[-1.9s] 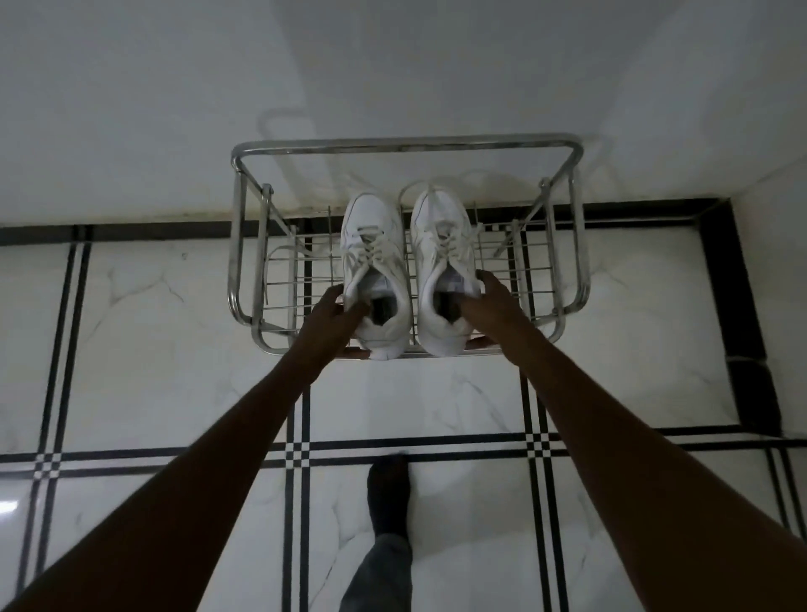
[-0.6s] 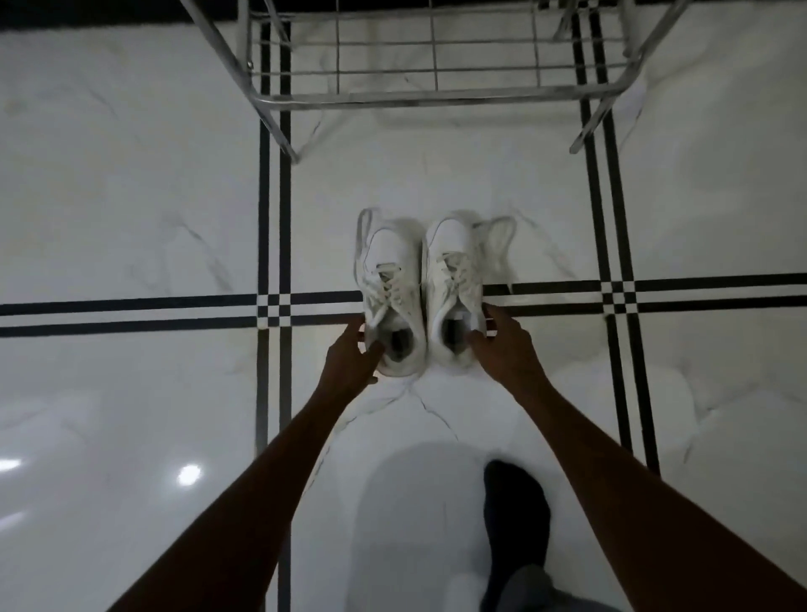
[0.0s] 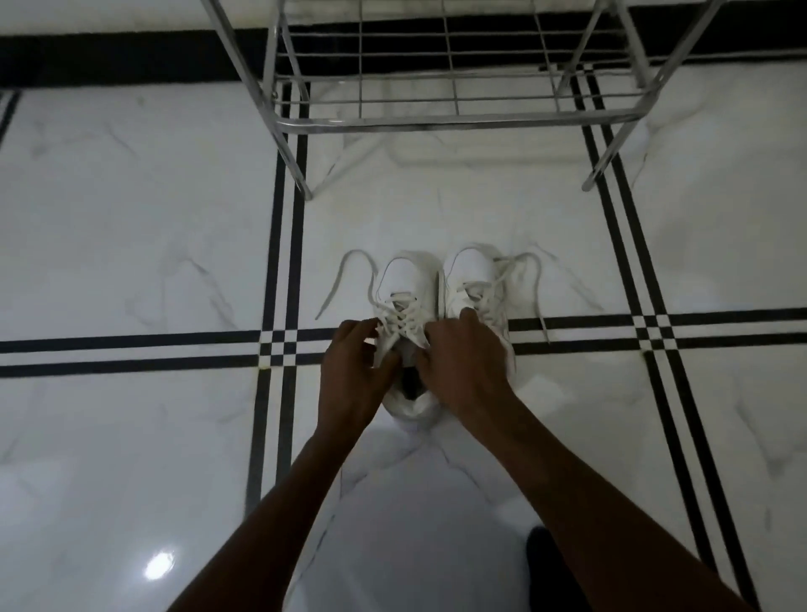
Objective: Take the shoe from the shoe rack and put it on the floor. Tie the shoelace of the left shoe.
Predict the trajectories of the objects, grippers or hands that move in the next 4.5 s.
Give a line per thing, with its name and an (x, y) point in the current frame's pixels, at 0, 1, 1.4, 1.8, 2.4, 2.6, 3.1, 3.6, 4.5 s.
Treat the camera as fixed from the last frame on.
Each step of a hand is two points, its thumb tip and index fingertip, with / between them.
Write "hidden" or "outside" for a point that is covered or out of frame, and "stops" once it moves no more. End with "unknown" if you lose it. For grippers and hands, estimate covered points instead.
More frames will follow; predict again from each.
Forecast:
white left sneaker: (406, 334) (374, 364) (382, 372) (375, 387) (378, 377) (375, 376) (377, 370) (378, 372) (383, 366)
left hand: (398, 350)/(388, 323) (353, 338)/(348, 345) (363, 335)/(359, 345) (332, 284)/(353, 306) (348, 314)/(340, 286) (320, 318)/(314, 320) (306, 331)/(313, 328) (367, 349)/(369, 345) (334, 360)/(337, 336)
right hand: (422, 340)/(432, 338) (382, 333)/(392, 336) (387, 330)/(395, 330) (327, 350)/(335, 366) (374, 313)/(382, 305) (380, 301)/(387, 303) (429, 283)/(422, 295) (409, 280)/(399, 296) (410, 324)/(414, 293)

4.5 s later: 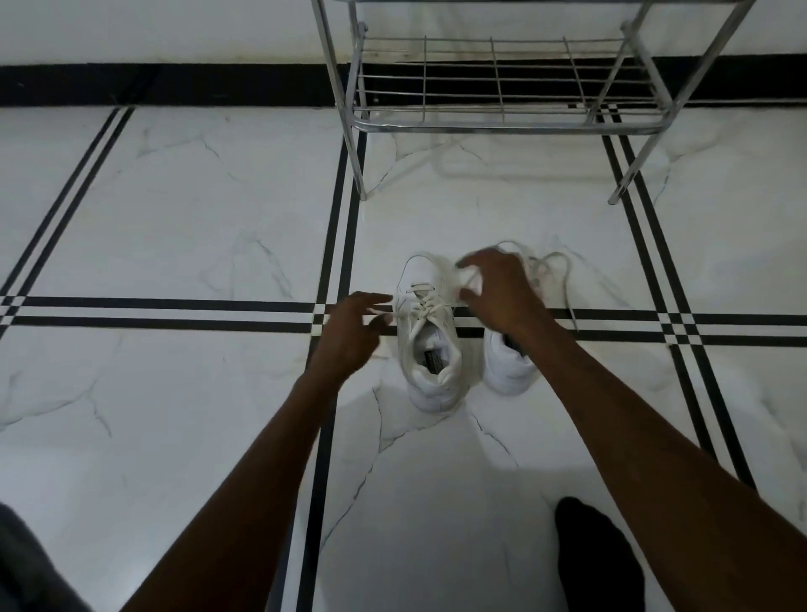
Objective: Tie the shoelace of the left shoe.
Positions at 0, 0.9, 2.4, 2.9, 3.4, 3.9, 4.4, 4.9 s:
left hand: (387, 320)/(390, 301) (382, 324)/(394, 311) (402, 292)/(422, 265) (406, 292)/(393, 256) (410, 300)/(386, 257) (413, 295)/(392, 268) (397, 292)/(403, 289) (361, 326)/(372, 319)
right hand: (456, 293)/(460, 268) (463, 319)/(456, 322) (430, 276)/(440, 274) (411, 288)/(404, 288) (420, 282)/(417, 279) (424, 297)/(422, 292) (437, 299)/(449, 295) (487, 304)/(494, 311)

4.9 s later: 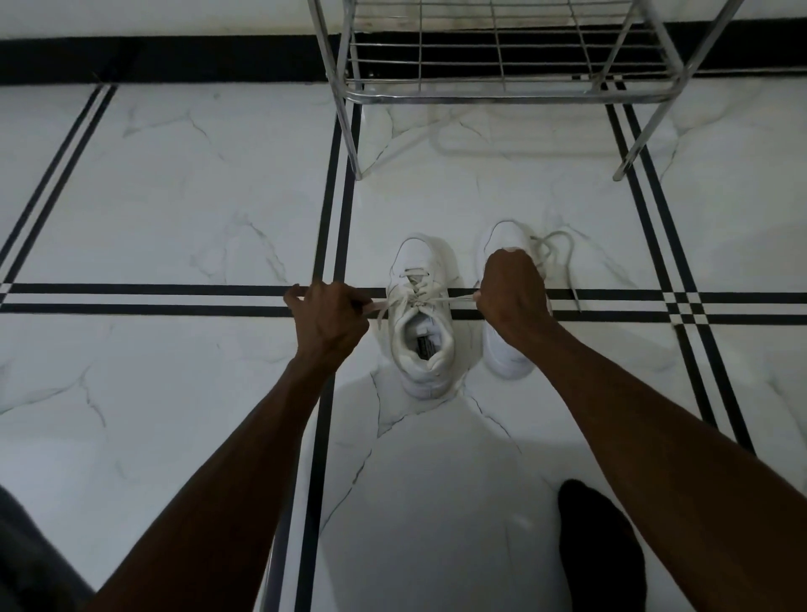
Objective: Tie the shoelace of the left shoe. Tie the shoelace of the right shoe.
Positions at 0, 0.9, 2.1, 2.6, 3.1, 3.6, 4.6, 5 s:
white left sneaker: (420, 317) (420, 316) (376, 301) (392, 294) stops
white right sneaker: (513, 299) (513, 299) (513, 299) (520, 294) (499, 312) (494, 310) (504, 317) (500, 316)
left hand: (357, 309)/(368, 302) (385, 300)/(386, 312) (346, 255)/(350, 263) (514, 300)/(502, 273) (496, 299)/(486, 288) (478, 287)/(469, 290) (480, 219)/(486, 252) (486, 247)/(490, 252)
right hand: (488, 285)/(495, 291) (445, 306)/(443, 309) (443, 279)/(438, 276) (532, 306)/(529, 287) (500, 301)/(504, 287) (501, 290)/(502, 288) (479, 258)/(477, 274) (515, 262)/(519, 249)

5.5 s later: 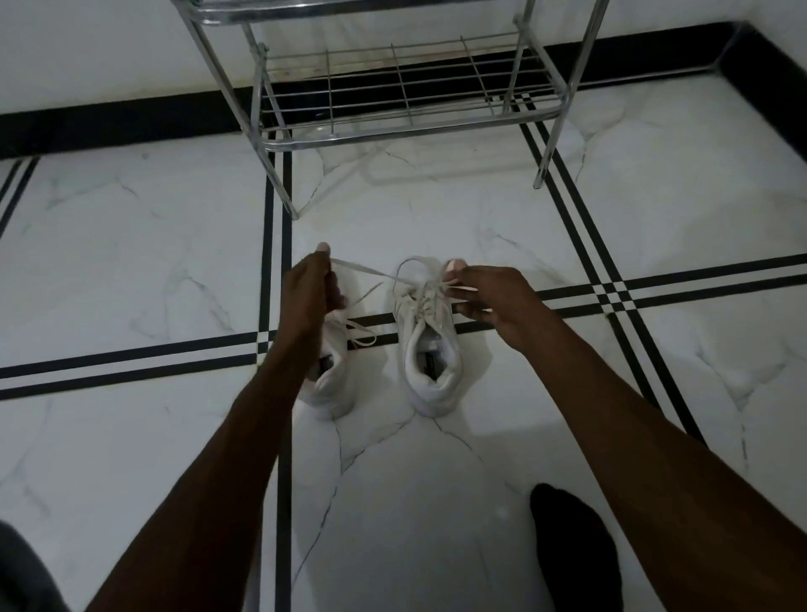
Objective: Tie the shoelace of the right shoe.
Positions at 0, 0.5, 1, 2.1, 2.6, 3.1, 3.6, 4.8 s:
left hand: (324, 251)/(335, 282) (392, 319)/(396, 300) (374, 336)/(384, 329) (397, 267)/(412, 285) (404, 291)/(425, 267) (417, 294)/(398, 255) (405, 307)/(416, 270) (390, 336)/(406, 310)
right hand: (456, 268)/(447, 279) (456, 318)/(461, 274) (483, 319)/(469, 317) (454, 257)/(438, 268) (432, 288)/(437, 279) (433, 278)/(428, 277) (428, 290)/(431, 285) (454, 321)/(446, 311)

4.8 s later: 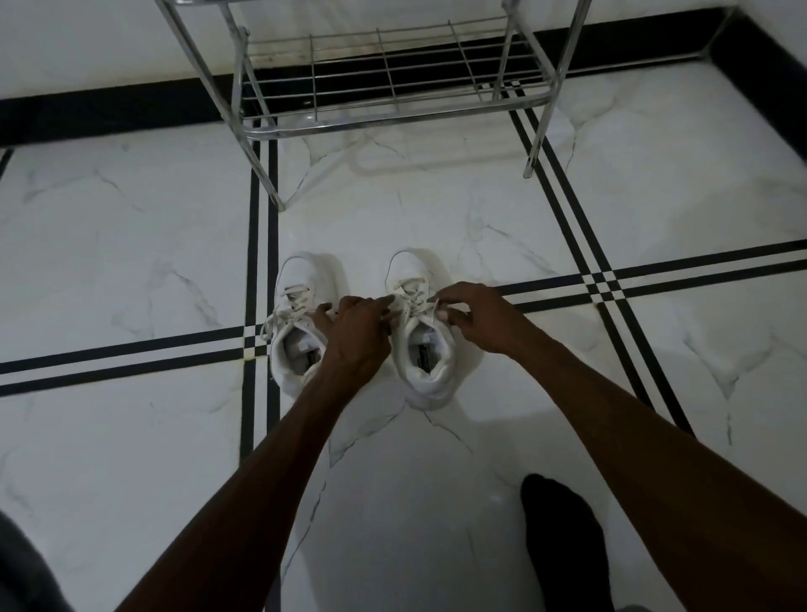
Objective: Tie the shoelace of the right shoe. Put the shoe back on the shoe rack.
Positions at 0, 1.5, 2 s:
white left sneaker: (300, 327) (326, 327) (366, 225)
white right sneaker: (420, 328) (394, 318) (460, 218)
left hand: (379, 328)/(394, 302) (315, 345)/(309, 331) (349, 266)/(332, 223)
right hand: (443, 313)/(435, 302) (406, 328)/(415, 324) (484, 240)/(489, 209)

